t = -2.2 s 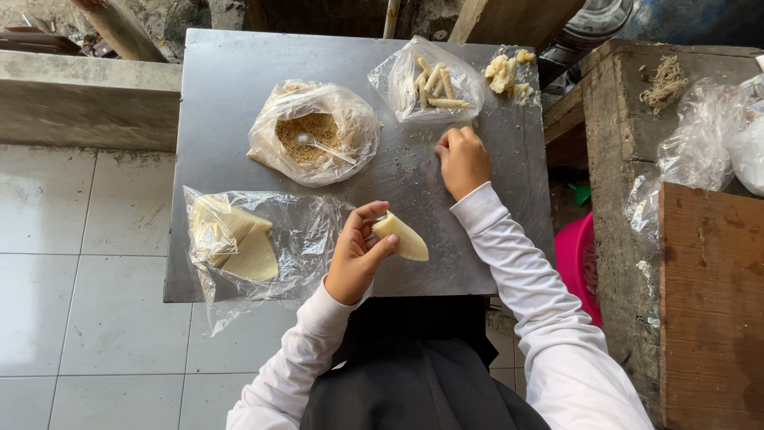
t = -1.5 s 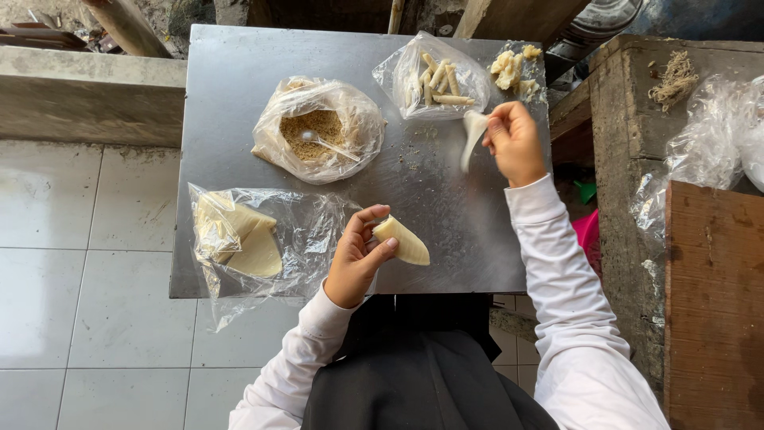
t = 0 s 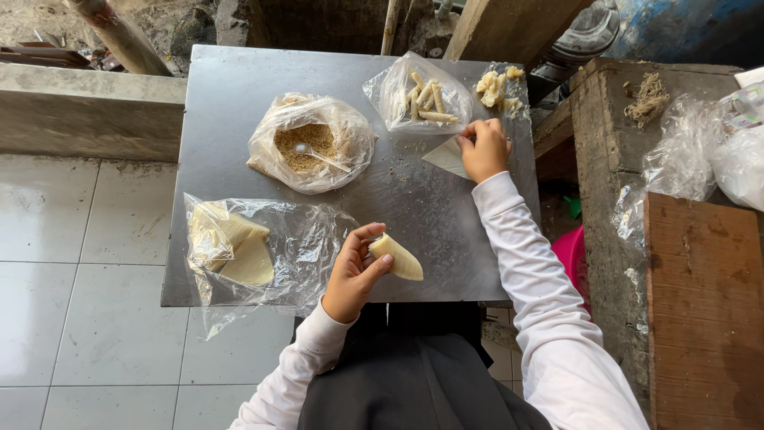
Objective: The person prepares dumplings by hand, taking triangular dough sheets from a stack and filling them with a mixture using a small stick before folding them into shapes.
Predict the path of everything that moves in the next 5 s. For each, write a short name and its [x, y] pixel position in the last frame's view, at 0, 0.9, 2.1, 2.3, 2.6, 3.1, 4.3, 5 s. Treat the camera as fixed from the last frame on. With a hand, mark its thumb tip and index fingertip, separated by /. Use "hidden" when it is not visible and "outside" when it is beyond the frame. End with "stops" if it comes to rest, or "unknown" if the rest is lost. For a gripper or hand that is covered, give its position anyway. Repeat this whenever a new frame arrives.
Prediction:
stack of triangular dough sheets: [398, 257] [407, 258] [424, 240] [427, 244] [423, 239] [429, 252] [406, 246] [415, 237]
thin triangular dough sheet: [449, 156] [448, 171] [448, 194] [448, 194] [448, 194] [448, 194] hidden hidden
thin triangular dough sheet: hidden hidden hidden hidden hidden [444, 251] [443, 185] [447, 193]
left hand: [388, 258]/[382, 228] [397, 262]/[391, 230] [427, 246]/[410, 213] [429, 251]/[411, 215] [433, 256]/[417, 220] [430, 255]/[412, 219] [397, 249]/[383, 218] [418, 248]/[400, 217]
right hand: [460, 140]/[466, 137] [432, 193]/[427, 185] [435, 253]/[435, 243] [441, 252]/[438, 244] [436, 253]/[435, 245] [454, 243]/[442, 244] [445, 202]/[440, 193] [416, 265]/[428, 242]

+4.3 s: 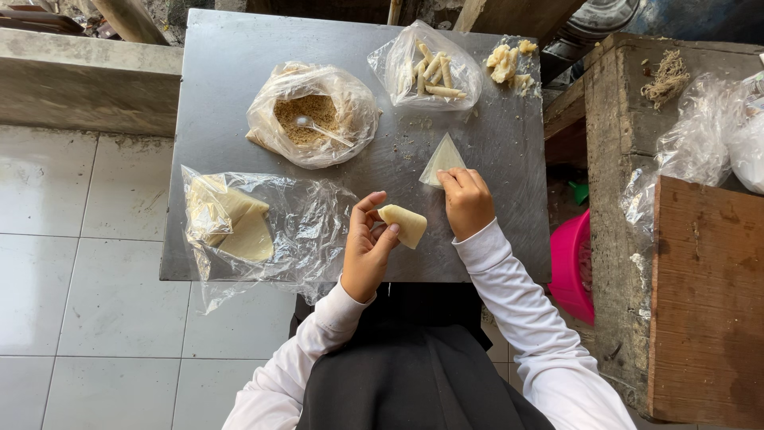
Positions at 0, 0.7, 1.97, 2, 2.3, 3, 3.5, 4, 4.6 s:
stack of triangular dough sheets: [405, 225] [414, 215] [404, 220] [404, 219] [402, 217] [410, 218] [418, 214] [414, 225] [411, 221]
thin triangular dough sheet: hidden hidden [466, 150] [468, 142] [446, 170] [447, 171] [447, 171] [447, 171] hidden
left hand: [396, 227]/[382, 196] [417, 226]/[399, 195] [401, 218]/[387, 191] [400, 217]/[385, 190] [397, 217]/[382, 189] [406, 218]/[391, 190] [412, 219]/[405, 194] [413, 226]/[400, 197] [409, 222]/[394, 194]
right hand: [447, 181]/[441, 172] [414, 243]/[427, 220] [469, 164]/[471, 157] [472, 158]/[474, 151] [452, 182]/[446, 174] [433, 200]/[440, 184] [431, 221]/[431, 212] [454, 187]/[454, 184] [451, 194]/[447, 186]

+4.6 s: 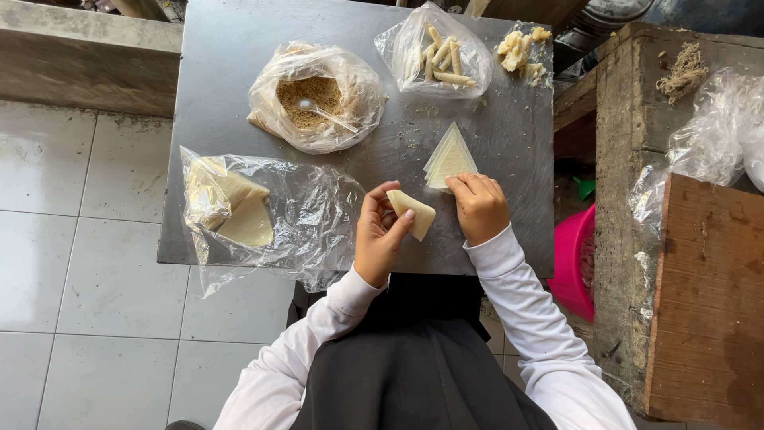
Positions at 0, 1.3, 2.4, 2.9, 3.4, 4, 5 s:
stack of triangular dough sheets: [413, 214] [429, 216] [407, 207] [411, 207] [431, 209] [435, 211] [432, 216]
left hand: [411, 214]/[397, 185] [441, 229]/[421, 193] [404, 207]/[397, 186] [407, 207]/[401, 185] [424, 218]/[427, 198] [432, 225]/[427, 197] [438, 224]/[425, 193]
right hand: [456, 187]/[451, 178] [438, 228]/[442, 220] [452, 197]/[449, 186] [441, 204]/[447, 189] [434, 219]/[442, 212] [442, 221]/[442, 213] [447, 226]/[443, 215]

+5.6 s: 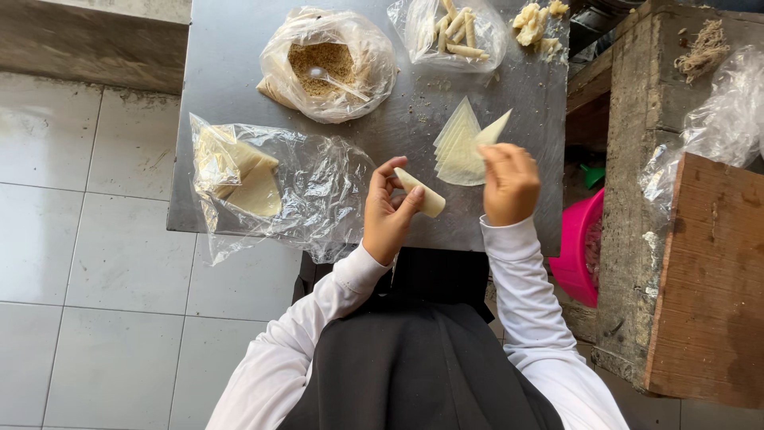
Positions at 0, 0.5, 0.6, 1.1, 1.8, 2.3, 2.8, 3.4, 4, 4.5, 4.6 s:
stack of triangular dough sheets: [421, 193] [423, 193] [424, 193] [429, 197] [442, 197] [448, 210] [447, 220] [445, 217] [430, 213] stops
thin triangular dough sheet: [488, 136] [466, 159] [466, 158] [469, 171] [469, 171] [469, 171] [469, 171] [469, 171] hidden hidden hidden
thin triangular dough sheet: hidden hidden hidden hidden hidden hidden hidden [459, 220] [470, 178] [469, 180] [472, 184]
left hand: [420, 190]/[403, 160] [421, 191]/[406, 161] [422, 191]/[405, 160] [428, 195]/[412, 163] [448, 215]/[435, 179] [450, 214]/[437, 180] [444, 221]/[439, 192] [443, 224]/[437, 194] [426, 211]/[418, 184] stops
right hand: [486, 157]/[485, 150] [467, 179]/[463, 168] [466, 181]/[462, 171] [459, 190]/[466, 174] [456, 213]/[455, 207] [457, 218]/[454, 215] [459, 224]/[455, 221] [453, 232]/[453, 223] [474, 192]/[469, 183] [467, 204]/[461, 195] [466, 204]/[461, 196]

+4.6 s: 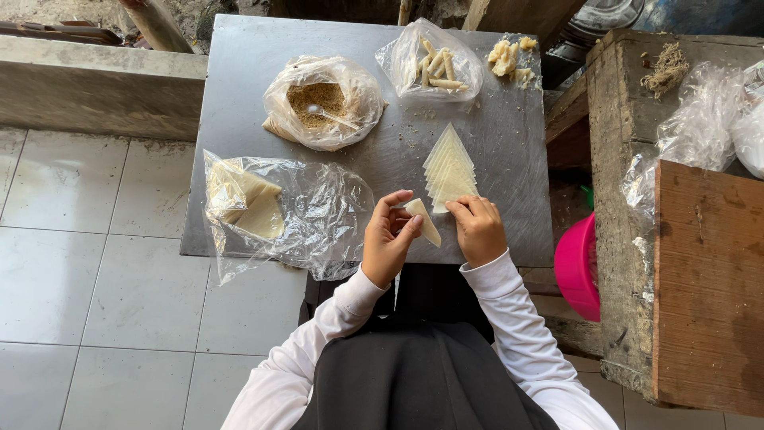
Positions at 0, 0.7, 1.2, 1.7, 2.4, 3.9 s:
stack of triangular dough sheets: [424, 221] [431, 235] [436, 234] [444, 225] [434, 233] [452, 220]
thin triangular dough sheet: hidden hidden hidden hidden [448, 235] [457, 191]
left hand: [419, 219]/[411, 195] [437, 229]/[427, 202] [437, 227]/[428, 200] [451, 242]/[438, 201] [429, 233]/[425, 206] [443, 214]/[447, 195]
right hand: [455, 211]/[449, 203] [438, 237]/[439, 228] [444, 233]/[440, 228] [455, 231]/[451, 231] [449, 225]/[447, 223] [472, 217]/[452, 219]

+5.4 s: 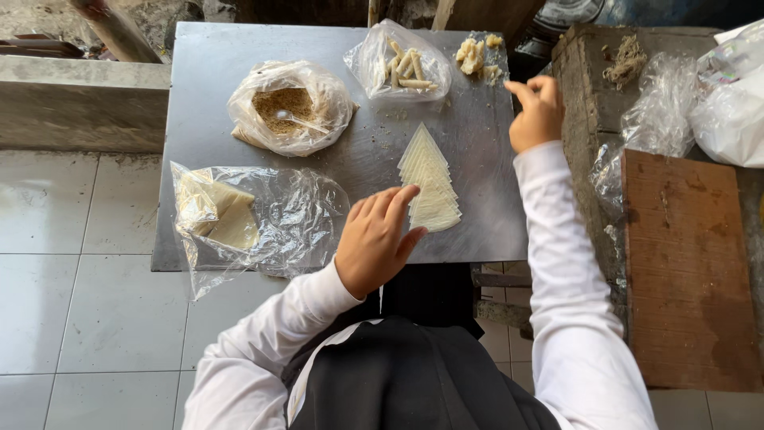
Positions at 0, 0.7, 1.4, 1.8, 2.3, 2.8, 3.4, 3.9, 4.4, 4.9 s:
dab of pale yellow paste: hidden hidden [450, 165] [432, 186] [432, 181] [430, 188] [427, 173] [426, 150] hidden hidden
left hand: [423, 231]/[413, 188] [412, 223]/[385, 168] [438, 193]/[411, 152] stops
right hand: [531, 107]/[509, 87] [499, 80]/[486, 73] [470, 177]/[451, 162] [461, 197]/[436, 185] [458, 184]/[437, 174] [463, 184]/[430, 185] [454, 174]/[426, 170] [462, 130]/[424, 147] [454, 115]/[416, 119] [462, 121]/[427, 110]

